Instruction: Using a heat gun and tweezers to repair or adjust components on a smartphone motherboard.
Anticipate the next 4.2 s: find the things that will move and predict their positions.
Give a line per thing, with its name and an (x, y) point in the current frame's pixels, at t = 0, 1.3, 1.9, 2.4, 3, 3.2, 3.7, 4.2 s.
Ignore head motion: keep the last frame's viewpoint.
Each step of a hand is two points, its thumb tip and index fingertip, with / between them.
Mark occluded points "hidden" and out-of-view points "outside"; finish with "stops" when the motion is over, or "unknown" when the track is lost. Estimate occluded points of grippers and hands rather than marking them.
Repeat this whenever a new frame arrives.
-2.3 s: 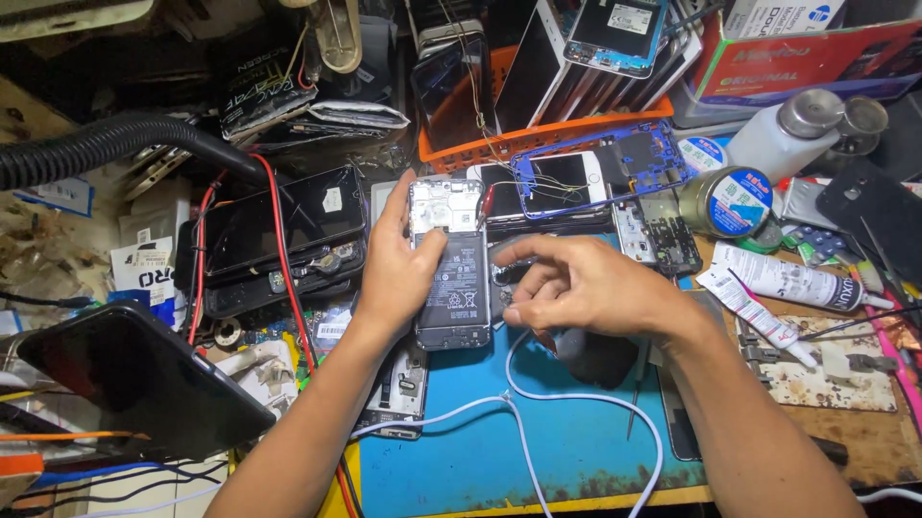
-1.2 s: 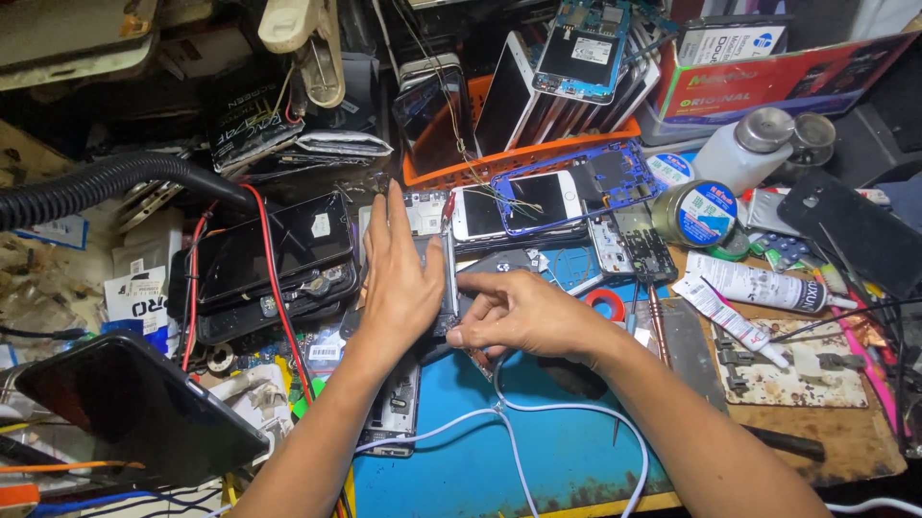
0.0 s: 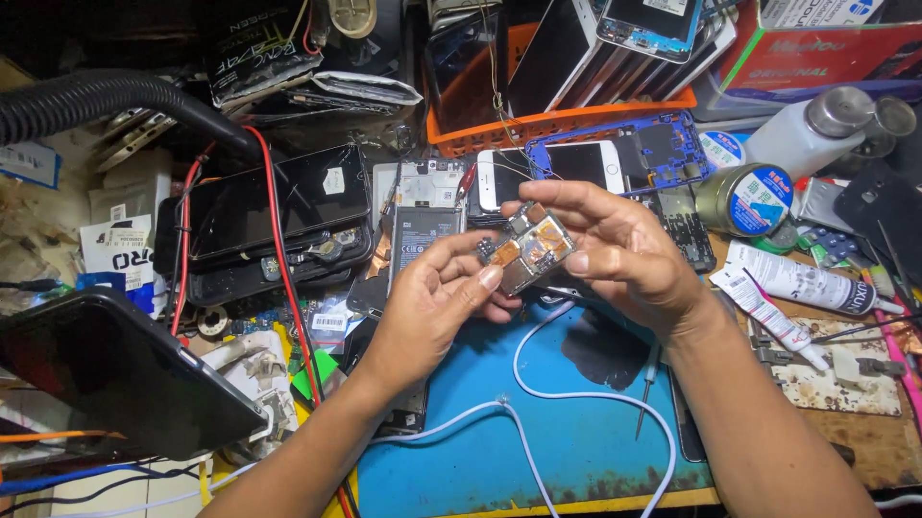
smartphone motherboard with copper foil: (529, 250) (501, 265) (505, 263) (508, 264) (506, 267) (505, 264) stops
left hand: (497, 275)/(497, 234) (488, 282)/(480, 222) (491, 303)/(474, 230) (498, 309)/(478, 231) (499, 309)/(481, 233) (494, 303)/(479, 231) stops
right hand: (567, 269)/(519, 189) (539, 268)/(529, 229) (519, 277)/(507, 267) (514, 282)/(505, 281) (513, 280)/(534, 297) (526, 267)/(552, 280) (526, 258)/(527, 253) (530, 260)/(531, 260)

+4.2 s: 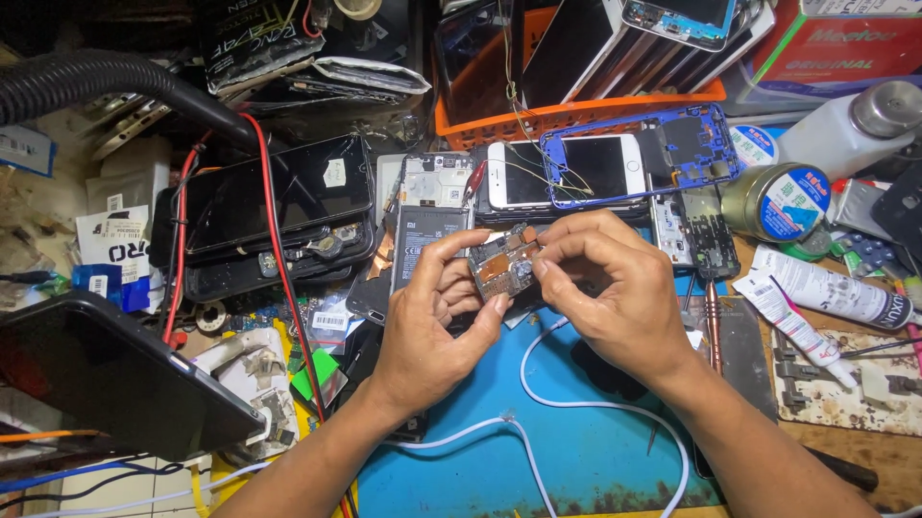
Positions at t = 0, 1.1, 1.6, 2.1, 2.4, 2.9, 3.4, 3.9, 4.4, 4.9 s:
smartphone motherboard with copper foil: (507, 263) (503, 255) (504, 259) (507, 258) (516, 264) (519, 270) (529, 294) (502, 278) stops
left hand: (501, 305)/(484, 233) (494, 295)/(469, 225) (499, 302)/(475, 232) (498, 300)/(473, 227) (505, 305)/(482, 228) (508, 304)/(495, 229) (520, 316)/(524, 292) (499, 299)/(501, 279) stops
right hand: (539, 263)/(540, 263) (553, 249)/(547, 247) (546, 262)/(555, 235) (560, 237)/(548, 224) (565, 229)/(541, 226) (555, 241)/(545, 234) (547, 251)/(535, 249) (546, 265)/(536, 244) (543, 265)/(534, 258) (544, 261)/(537, 256)

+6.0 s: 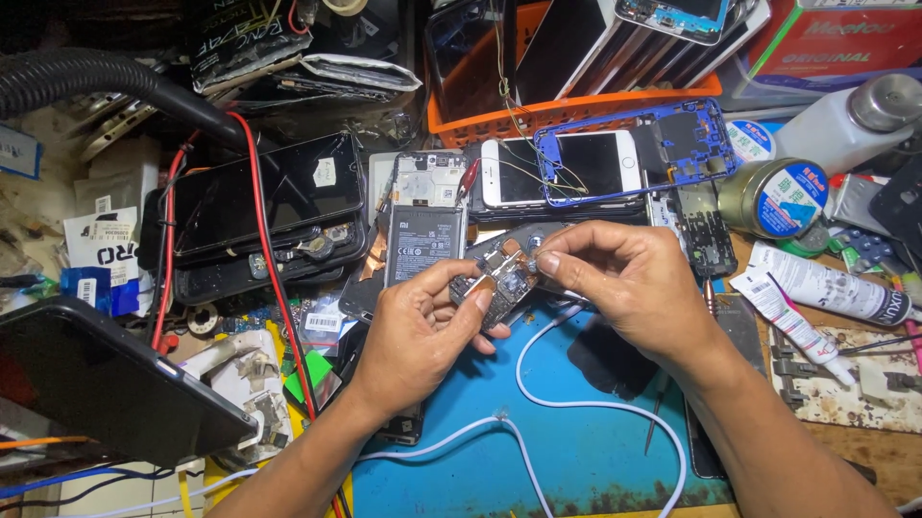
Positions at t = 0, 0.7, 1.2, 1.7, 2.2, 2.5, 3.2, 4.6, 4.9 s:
left hand: (488, 297)/(491, 278) (477, 285)/(477, 248) (464, 275)/(465, 238) (461, 273)/(463, 235) (462, 271)/(464, 235) (465, 277)/(464, 236) (473, 281)/(470, 244) (478, 286)/(477, 250) (485, 296)/(472, 240)
right hand: (545, 261)/(540, 256) (546, 255)/(540, 255) (548, 248)/(536, 248) (537, 259)/(527, 233) (527, 306)/(522, 231) (526, 303)/(521, 222) (521, 304)/(519, 223) (536, 261)/(538, 261) (536, 270)/(536, 272)

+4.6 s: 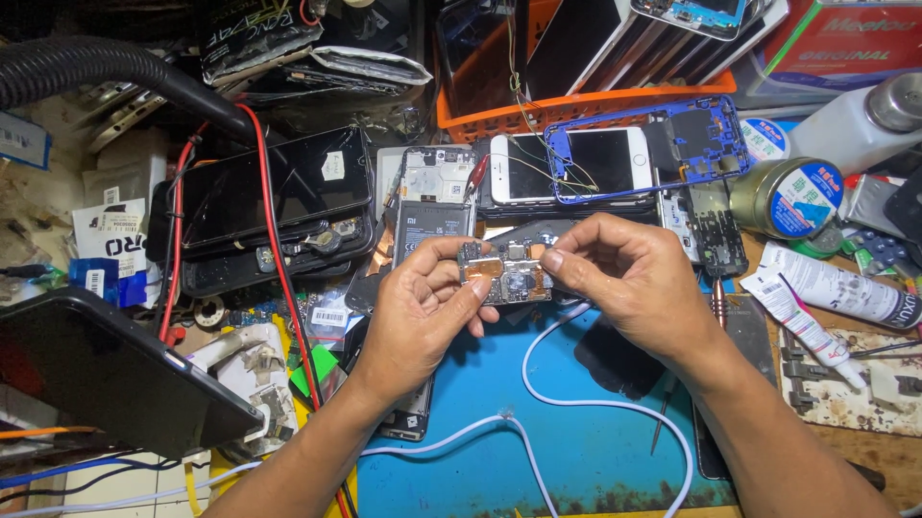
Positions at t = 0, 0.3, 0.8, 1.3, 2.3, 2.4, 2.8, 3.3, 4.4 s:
smartphone motherboard with copper foil: (504, 272) (501, 276) (498, 281) (499, 282) (497, 293) (497, 293) (495, 296) (500, 284) (494, 285)
left hand: (486, 283)/(486, 246) (494, 293)/(481, 236) (492, 295)/(485, 238) (499, 299)/(499, 275) (501, 310)/(500, 299) (500, 312)/(499, 301) (502, 314)/(498, 302) (505, 306)/(502, 285) (501, 303)/(507, 290)
right hand: (546, 258)/(547, 258) (545, 267)/(545, 269) (541, 275)/(541, 278) (547, 273)/(544, 272) (540, 280)/(538, 283) (539, 281)/(537, 284) (537, 283)/(535, 284) (544, 271)/(541, 270) (541, 276)/(535, 269)

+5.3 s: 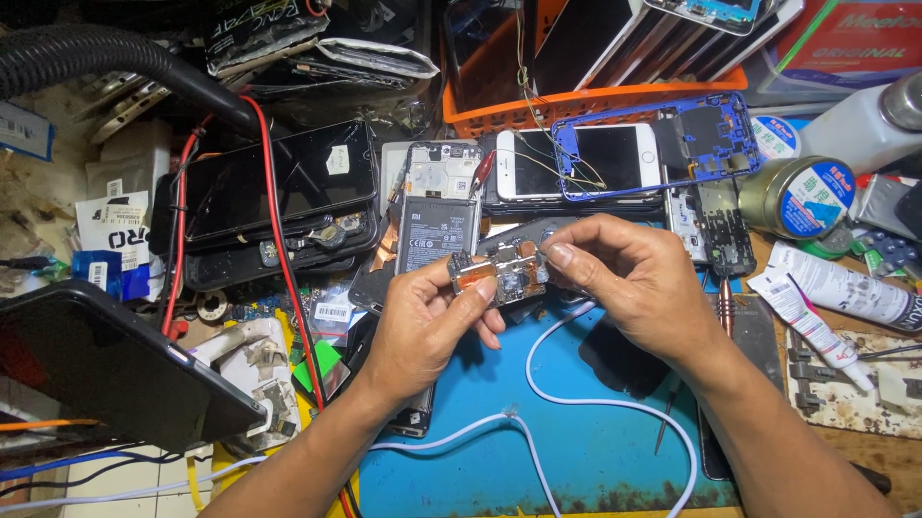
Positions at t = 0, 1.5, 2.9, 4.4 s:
smartphone motherboard with copper foil: (498, 272) (498, 262) (508, 274) (508, 251)
left hand: (491, 283)/(504, 285) (487, 281)/(500, 285) (510, 301)/(524, 293) (495, 281)/(505, 257)
right hand: (556, 252)/(543, 248) (564, 266)/(550, 229) (532, 292)/(532, 236) (555, 256)/(552, 213)

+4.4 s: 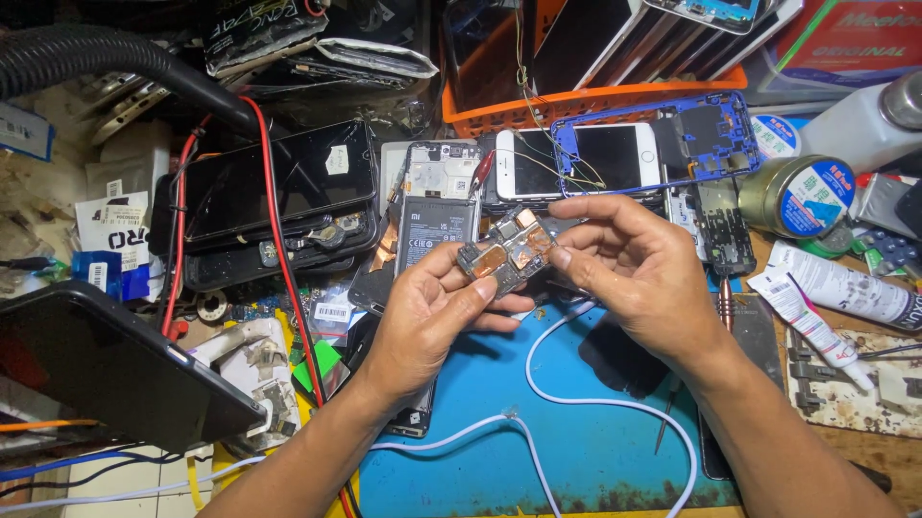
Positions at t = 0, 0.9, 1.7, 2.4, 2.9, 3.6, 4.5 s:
smartphone motherboard with copper foil: (507, 250) (516, 273) (516, 276) (501, 261) stops
left hand: (494, 281)/(504, 257) (511, 300)/(509, 270) (514, 305)/(508, 275) (480, 272)/(481, 235) (495, 287)/(485, 228) (496, 284)/(483, 225) (482, 276)/(473, 222)
right hand: (555, 256)/(552, 213) (557, 253)/(550, 236) (556, 253)/(550, 236) (547, 270)/(542, 229) (532, 271)/(539, 243) (548, 260)/(550, 261) (553, 260)/(555, 258)

